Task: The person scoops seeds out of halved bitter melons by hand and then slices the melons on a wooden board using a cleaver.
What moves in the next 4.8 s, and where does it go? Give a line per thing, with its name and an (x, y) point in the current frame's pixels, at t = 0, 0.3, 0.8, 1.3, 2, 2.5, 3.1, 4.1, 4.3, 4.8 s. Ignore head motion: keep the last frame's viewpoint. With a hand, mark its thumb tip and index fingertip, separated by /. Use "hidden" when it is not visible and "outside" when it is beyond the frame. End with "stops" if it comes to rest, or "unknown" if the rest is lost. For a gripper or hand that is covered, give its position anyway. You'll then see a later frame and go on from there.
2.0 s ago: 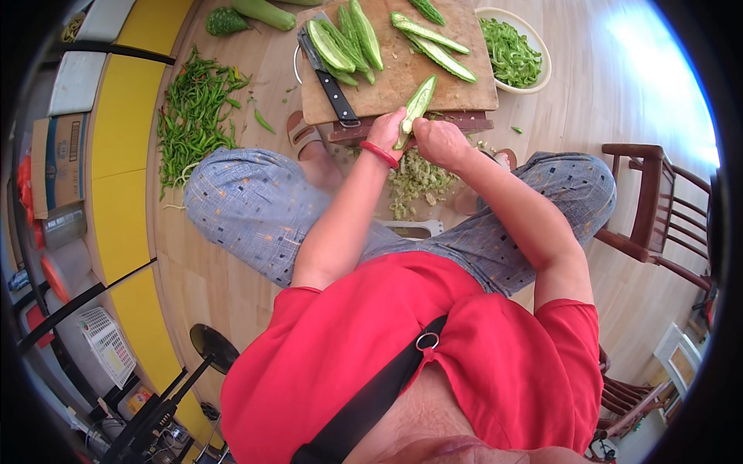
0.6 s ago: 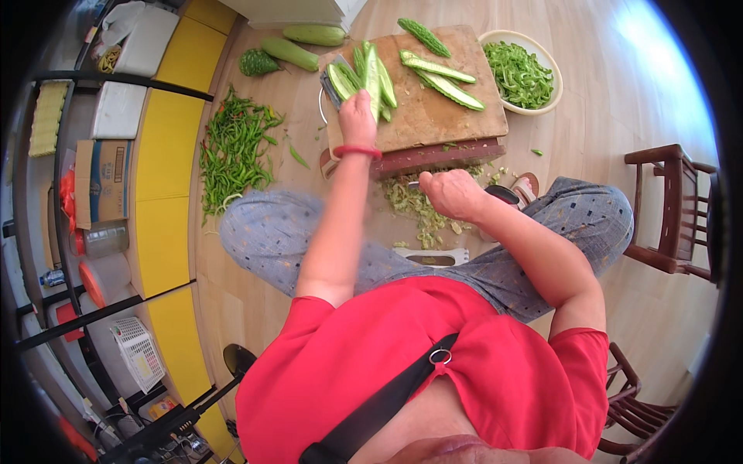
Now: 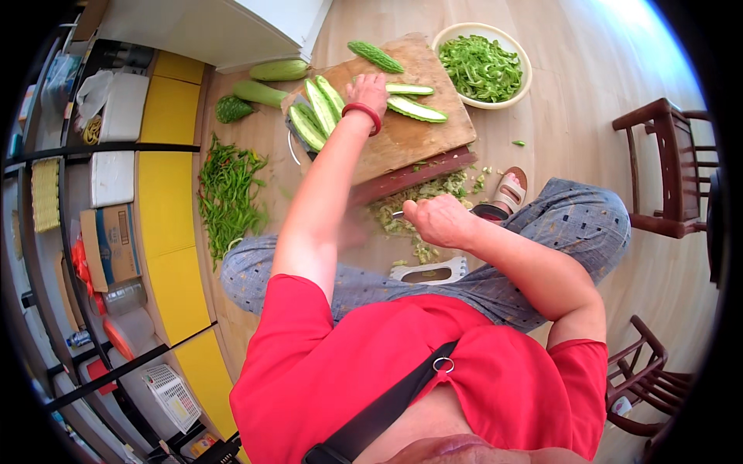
metal spoon: (441, 212) (446, 203) (433, 147) (423, 140) (418, 161) hidden hidden (424, 183) (430, 190) (448, 201)
small narrow bitter melon half: (404, 89) (401, 91) (403, 165) (404, 162) (408, 162) (408, 163) (402, 166) (307, 109) (308, 93) (357, 107)
left hand: (386, 92)/(382, 83) (391, 108)/(379, 100) (397, 167)/(402, 171) (398, 161)/(412, 161) (399, 162)/(414, 159) (396, 163)/(403, 162) (396, 164)/(410, 168) (324, 119)/(319, 116) (316, 101)/(312, 97) (383, 96)/(393, 90)
right hand: (420, 218)/(422, 215) (426, 206)/(428, 202) (441, 148)/(445, 150) (426, 148)/(435, 149) (420, 175)/(432, 171) (416, 188)/(423, 183) (415, 196)/(418, 195) (415, 185)/(419, 184) (418, 189)/(423, 188) (427, 198)/(429, 196)

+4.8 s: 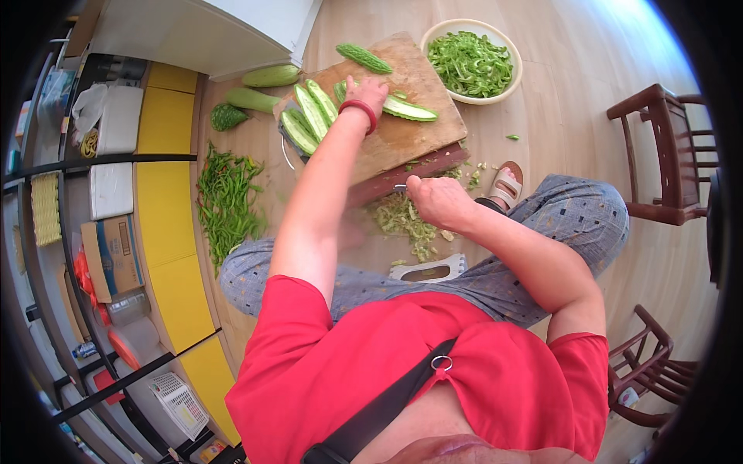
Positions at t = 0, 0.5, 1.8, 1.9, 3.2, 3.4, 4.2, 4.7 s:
metal spoon: (441, 196) (464, 180) hidden hidden hidden hidden (447, 177) (441, 174)
long curved bitter melon half: (401, 107) (429, 134) (422, 129) (421, 128) (424, 130) (417, 139) (410, 145) (411, 146)
left hand: (373, 96)/(383, 89) (426, 166)/(416, 149) (416, 163)/(401, 139) (415, 163)/(400, 139) (410, 157)/(406, 148) (386, 140)/(397, 145) (389, 154)/(413, 150) (387, 155)/(406, 150)
right hand: (420, 194)/(422, 192) (432, 141)/(438, 147) (428, 156)/(434, 157) (426, 156)/(433, 157) (418, 164)/(424, 166) (414, 179)/(423, 175) (400, 197)/(412, 183) (406, 183)/(419, 177)

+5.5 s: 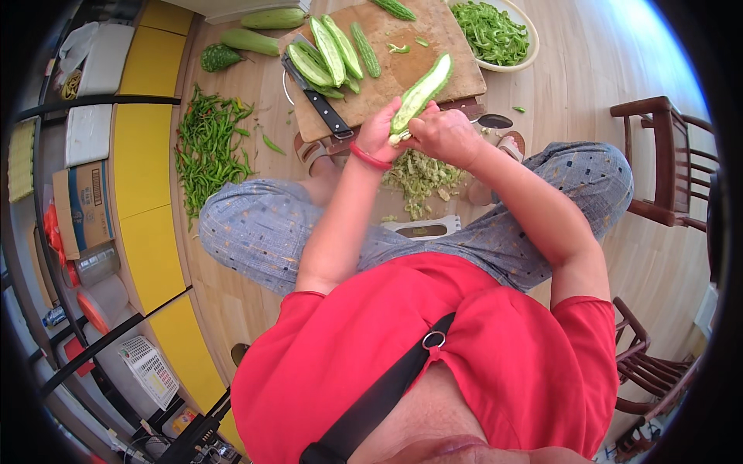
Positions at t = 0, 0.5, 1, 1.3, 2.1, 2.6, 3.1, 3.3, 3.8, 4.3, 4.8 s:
metal spoon: (464, 123) (471, 132) (445, 133) (452, 139) (460, 152) (458, 157) (458, 156) (457, 165) stops
small narrow bitter melon half: (365, 50) (365, 50) (365, 50) (365, 50) (365, 50) (365, 50) (365, 50) (365, 50) (365, 50) (363, 46) (367, 68)
long curved bitter melon half: (423, 94) (419, 80) (405, 75) (423, 82) (363, 33) stops
left hand: (401, 97)/(424, 92) (396, 97)/(409, 90) (385, 86)/(406, 77) (407, 100)/(415, 94) (356, 35)/(355, 27) (389, 50)/(383, 49) (394, 61)/(393, 60) (403, 131)/(412, 129) (410, 114)/(412, 111) (376, 76)/(374, 75) (364, 84)/(362, 75)
right hand: (408, 143)/(426, 133) (410, 124)/(430, 115) (415, 150)/(423, 137) (426, 139)/(426, 137) (435, 153)/(434, 151) (431, 162)/(430, 159) (431, 160)/(432, 159) (430, 171)/(430, 168) (428, 169)/(428, 167) (428, 175)/(427, 172) (428, 175)/(427, 172)

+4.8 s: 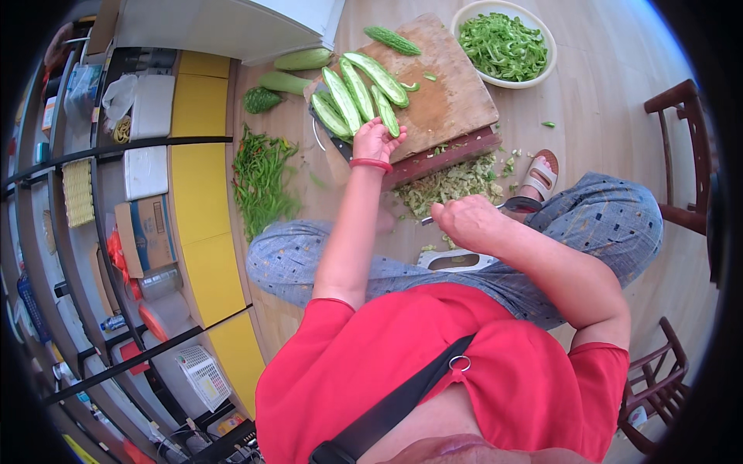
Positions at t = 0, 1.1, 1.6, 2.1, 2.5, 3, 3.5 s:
metal spoon: (476, 210) (489, 198) (483, 125) (465, 161) (480, 192) (474, 166) (464, 202)
wide bumpy bitter melon half: (392, 41) (401, 57) (430, 164) (419, 184) (428, 179) stops
left hand: (387, 127)/(385, 117) (384, 64)/(405, 53) (425, 159)/(447, 140) (420, 171)/(437, 145) (422, 164)/(440, 150) (423, 166)/(439, 145) (418, 162)/(445, 152)
right hand: (447, 222)/(448, 218) (458, 198)/(463, 196) (477, 132)/(481, 130) (443, 180)/(461, 167) (448, 186)/(456, 185) (443, 182)/(464, 164) (444, 207)/(446, 204)

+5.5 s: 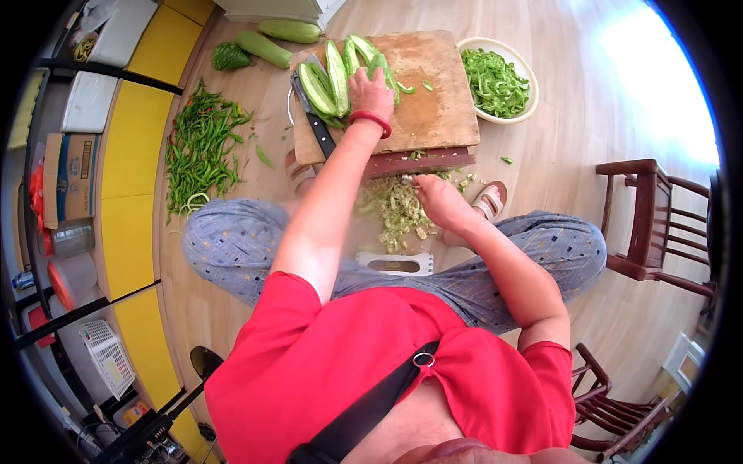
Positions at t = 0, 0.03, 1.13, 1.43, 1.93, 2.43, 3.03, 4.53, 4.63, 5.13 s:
black-handled cleaver: (313, 118) (313, 118) (313, 118) (313, 118) (313, 118) (313, 118) (315, 109) (532, 94) (534, 96) (583, 100)
metal spoon: (413, 179) (414, 174) (534, 137) (530, 107) stops
wide bumpy bitter melon half: (378, 74) (376, 72) (377, 91) (377, 91) (377, 91) (377, 91) (377, 91) (390, 68) hidden hidden
left hand: (393, 88)/(384, 70) (395, 89)/(388, 73) (441, 208)/(441, 198) (439, 227)/(436, 220) (423, 219)/(420, 206) (403, 254)/(404, 239) (408, 245)/(411, 236) (400, 92)/(405, 84) (391, 99)/(398, 91) (418, 87)/(415, 87)
right hand: (421, 190)/(419, 185) (424, 185)/(421, 180) (557, 144)/(553, 146) (543, 130)/(541, 130) (526, 111)/(526, 110) (435, 95)/(434, 91) (341, 145)/(344, 117) (518, 139)/(518, 135) (520, 140)/(519, 136) (557, 134)/(557, 134)

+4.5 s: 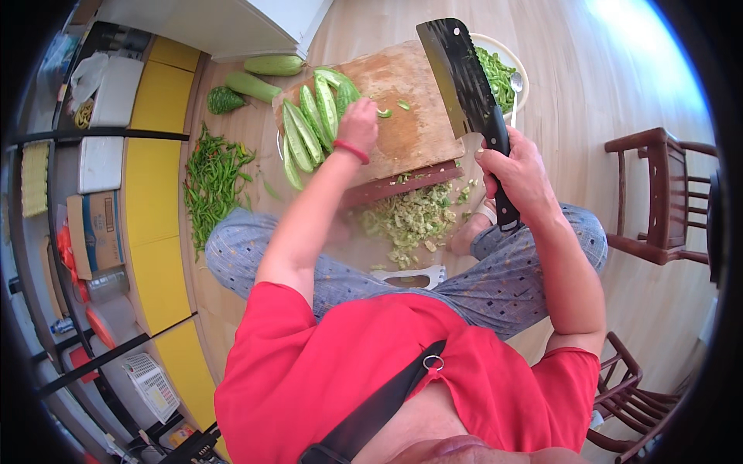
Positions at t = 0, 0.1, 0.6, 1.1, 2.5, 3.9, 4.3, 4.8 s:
black-handled cleaver: (476, 110) (478, 112) (538, 100) (574, 114) (522, 125) (500, 129) (490, 124) (489, 129)
long curved bitter melon half: (336, 81) (336, 81) (336, 81) (336, 81) (388, 101) (378, 114) stops
wide bumpy bitter melon half: (347, 102) hidden hidden hidden (416, 129) stops
left hand: (370, 117)/(374, 107) (364, 126)/(368, 116) (389, 106)/(387, 106) (387, 110)/(387, 105) (379, 133)/(368, 113) (346, 125)/(345, 118) (353, 124)/(347, 121) (365, 142)/(363, 143)
right hand: (481, 155)/(483, 148) (483, 156)/(485, 149) (524, 139)/(526, 137) (550, 152)/(549, 146) (518, 159)/(519, 158) (497, 159)/(498, 155) (490, 157)/(493, 155) (489, 159)/(495, 160)

